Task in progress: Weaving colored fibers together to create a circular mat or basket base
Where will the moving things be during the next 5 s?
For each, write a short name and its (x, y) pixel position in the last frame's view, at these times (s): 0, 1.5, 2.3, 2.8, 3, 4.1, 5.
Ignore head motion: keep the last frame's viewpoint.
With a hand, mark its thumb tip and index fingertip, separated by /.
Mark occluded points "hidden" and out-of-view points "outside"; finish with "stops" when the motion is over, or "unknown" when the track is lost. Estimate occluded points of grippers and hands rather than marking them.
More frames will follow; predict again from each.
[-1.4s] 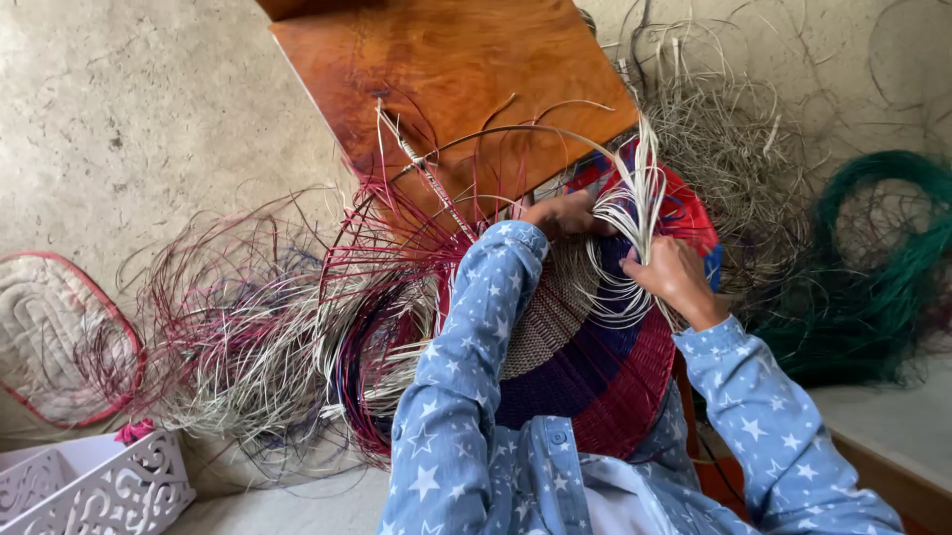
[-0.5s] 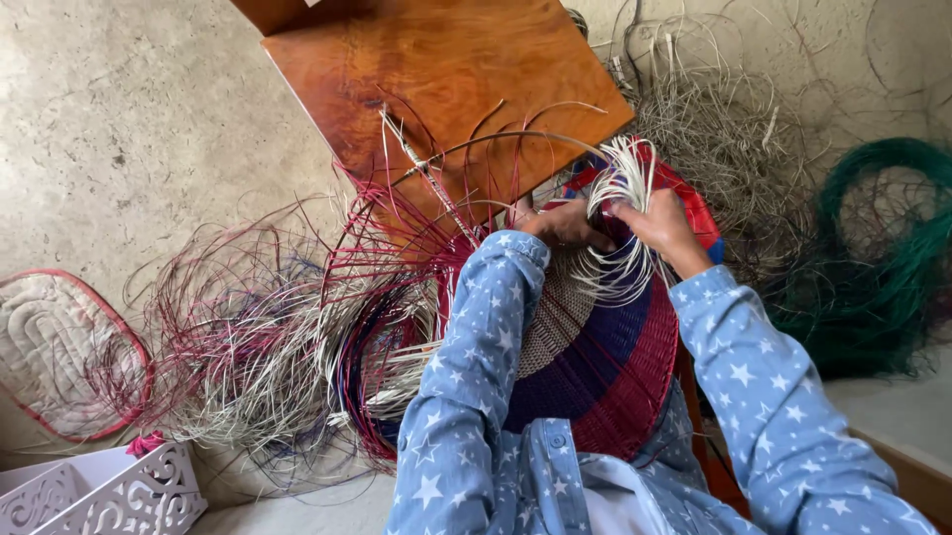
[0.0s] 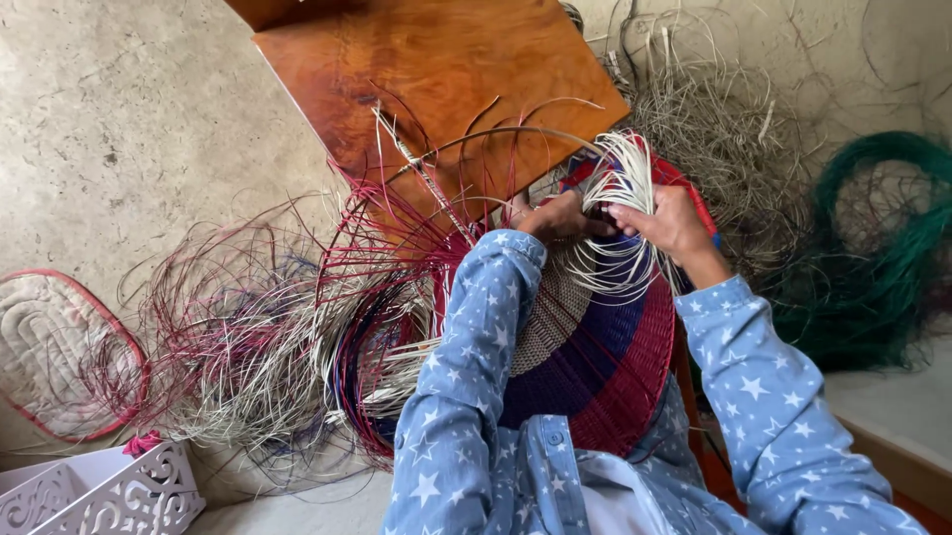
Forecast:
left hand: (621, 232)/(603, 228) (599, 228)/(585, 227) (613, 227)/(589, 224) (617, 230)/(589, 226) (616, 230)/(586, 225) (606, 225)/(594, 222) (610, 213)/(597, 209)
right hand: (614, 211)/(621, 214) (612, 201)/(625, 204) (623, 234)/(641, 241) (607, 226)/(624, 226) (615, 243)/(642, 245) (606, 203)/(622, 193) (606, 205)/(629, 197)

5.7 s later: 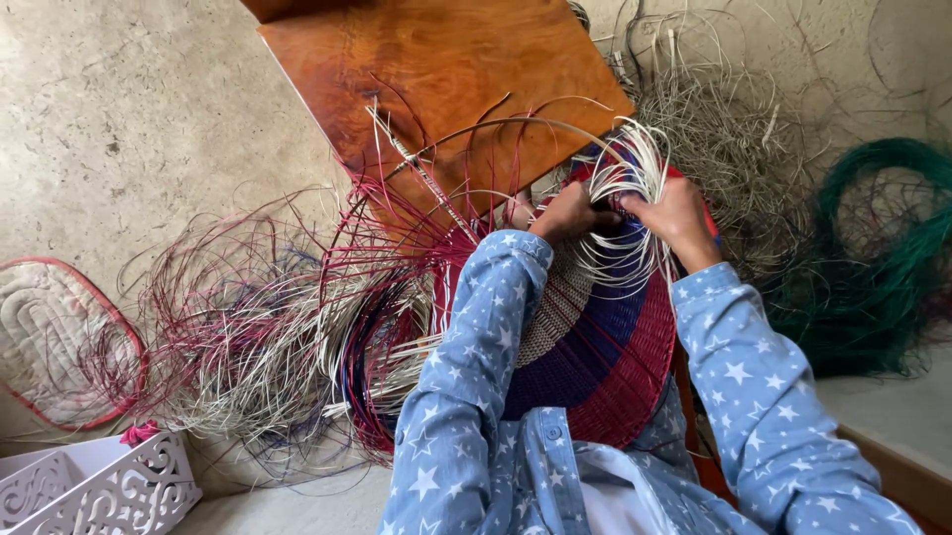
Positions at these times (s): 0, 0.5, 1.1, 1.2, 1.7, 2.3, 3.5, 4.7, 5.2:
round striped woven mat on a hoop: (556, 324) (564, 326) (568, 332) (565, 330) (565, 330) (561, 331) (565, 332) (565, 327) (580, 366)
bundle of long, mostly white fibers: (638, 178) (646, 193) (666, 200) (659, 201) (670, 208) (646, 215) (793, 283) (863, 218) outside
left hand: (621, 220)/(609, 215) (614, 217)/(594, 208) (631, 216)/(604, 207) (622, 221)/(595, 210) (606, 214)/(592, 209) (600, 216)/(584, 210) (611, 215)/(589, 210) (612, 211)/(608, 198) (769, 185)/(765, 5)
right hand: (628, 202)/(645, 205) (619, 227)/(616, 204) (744, 228)/(668, 161) (722, 197)/(675, 168) (709, 233)/(644, 226) (641, 252)/(616, 223) outside/(747, 264) unknown

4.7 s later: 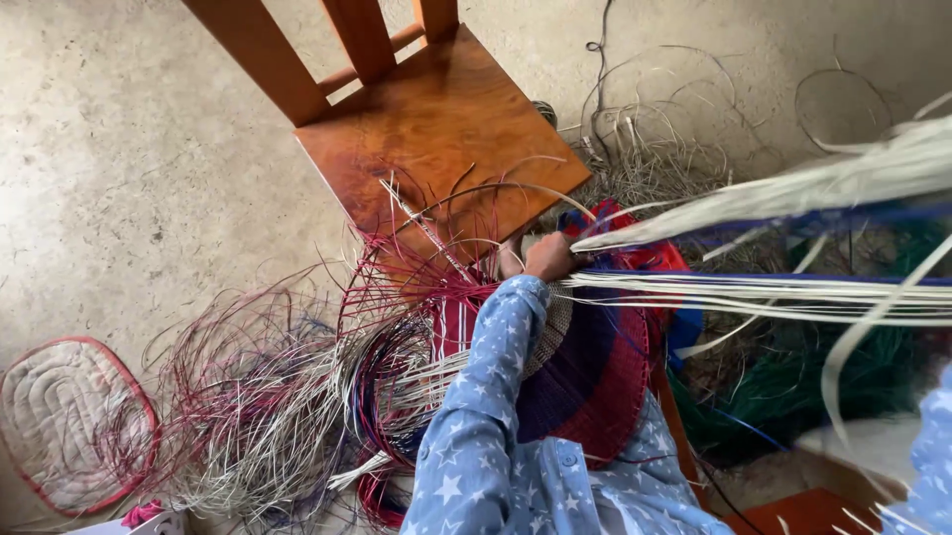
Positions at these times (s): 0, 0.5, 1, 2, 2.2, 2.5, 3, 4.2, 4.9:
bundle of long, mostly white fibers: (788, 245) (827, 101) (809, 160) (687, 189) (673, 184) (619, 212) (526, 163) (831, 249) (452, 357)
left hand: (583, 257)/(579, 248) (685, 215)/(651, 92) (671, 157)/(671, 100) (463, 162)/(463, 153) (476, 148)/(484, 136) (438, 167)/(444, 142) (484, 34)/(483, 55) (715, 471)/(685, 314) (375, 475)/(386, 494)

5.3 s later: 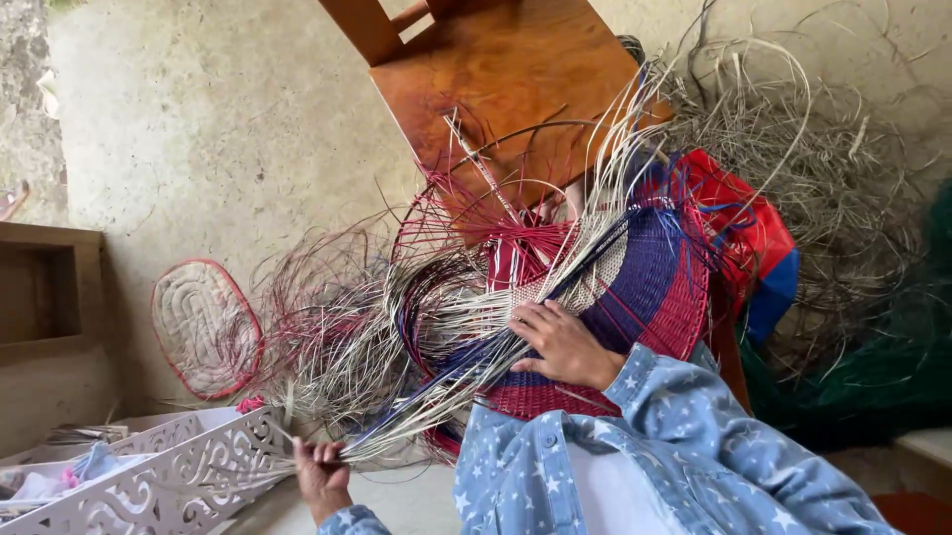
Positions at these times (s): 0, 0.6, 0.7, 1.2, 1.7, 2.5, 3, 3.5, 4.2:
bundle of long, mostly white fibers: (476, 364) (539, 310) (579, 277) (587, 244) (620, 151) stops
left hand: (294, 436)/(307, 441) (515, 239)/(531, 204) (622, 218)/(634, 201) (615, 312)/(618, 272) (685, 232)/(674, 227) (654, 231)/(650, 219) (656, 233)/(647, 219) (663, 237)/(658, 227) (663, 236)/(668, 205)
right hand: (511, 373)/(507, 322) (517, 379)/(507, 330) (524, 355)/(524, 333) (619, 351)/(621, 353) (596, 363)/(597, 363) (695, 235)/(695, 234) (668, 242)/(669, 241) (678, 215)/(668, 213) (687, 222)/(684, 215)

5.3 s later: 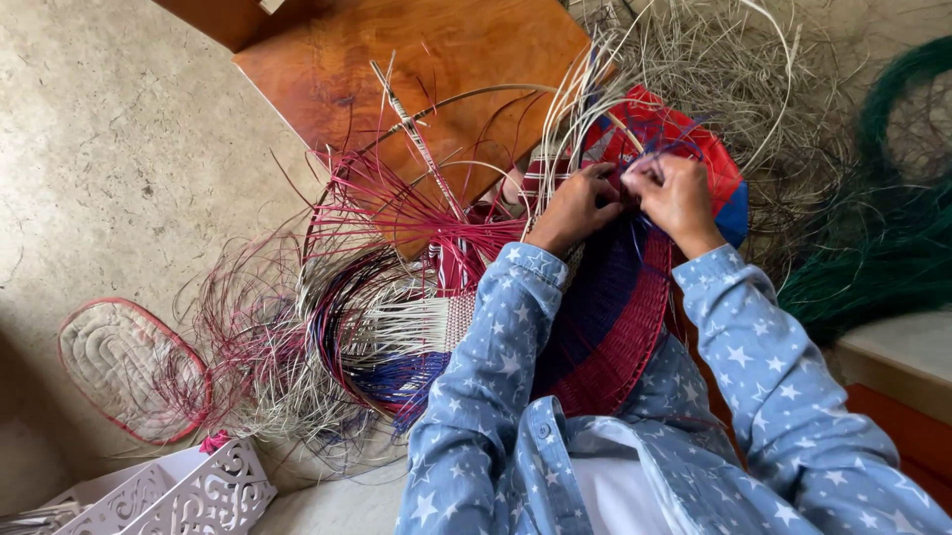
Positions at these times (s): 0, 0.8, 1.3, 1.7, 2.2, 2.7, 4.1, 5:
bundle of blue-purple fibers: (654, 156) (651, 159) (646, 159) (647, 168) (649, 167) (645, 163) (651, 162) (638, 146)
left hand: (620, 209)/(622, 199) (624, 221)/(619, 172) (622, 205)/(616, 193) (622, 203)/(620, 192) (624, 209)/(617, 195) (625, 212)/(617, 194) (623, 206)/(608, 195) (631, 196)/(605, 189)
right hand: (629, 173)/(627, 169) (629, 186)/(632, 192) (626, 207)/(624, 195) (621, 210)/(625, 224) (645, 211)/(656, 209) (636, 210)/(645, 216) (627, 201)/(633, 201) (625, 163)/(624, 169)

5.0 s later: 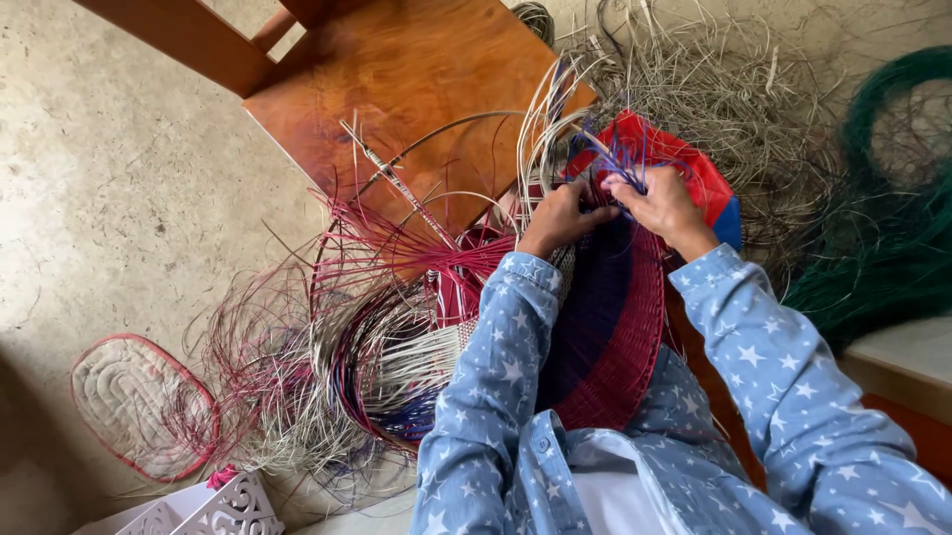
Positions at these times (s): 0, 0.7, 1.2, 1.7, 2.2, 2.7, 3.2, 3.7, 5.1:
bundle of blue-purple fibers: (622, 166) (674, 157) (635, 184) (618, 190) (644, 188) (634, 198) (635, 187) (632, 198) (621, 206)
right hand: (610, 183)/(609, 188) (644, 189)/(640, 150) (625, 215)/(621, 209) (604, 229)/(609, 234) (622, 217)/(624, 228) (626, 241)/(622, 235) (618, 210)/(624, 212) (632, 233)/(644, 240) (610, 259)/(619, 256)

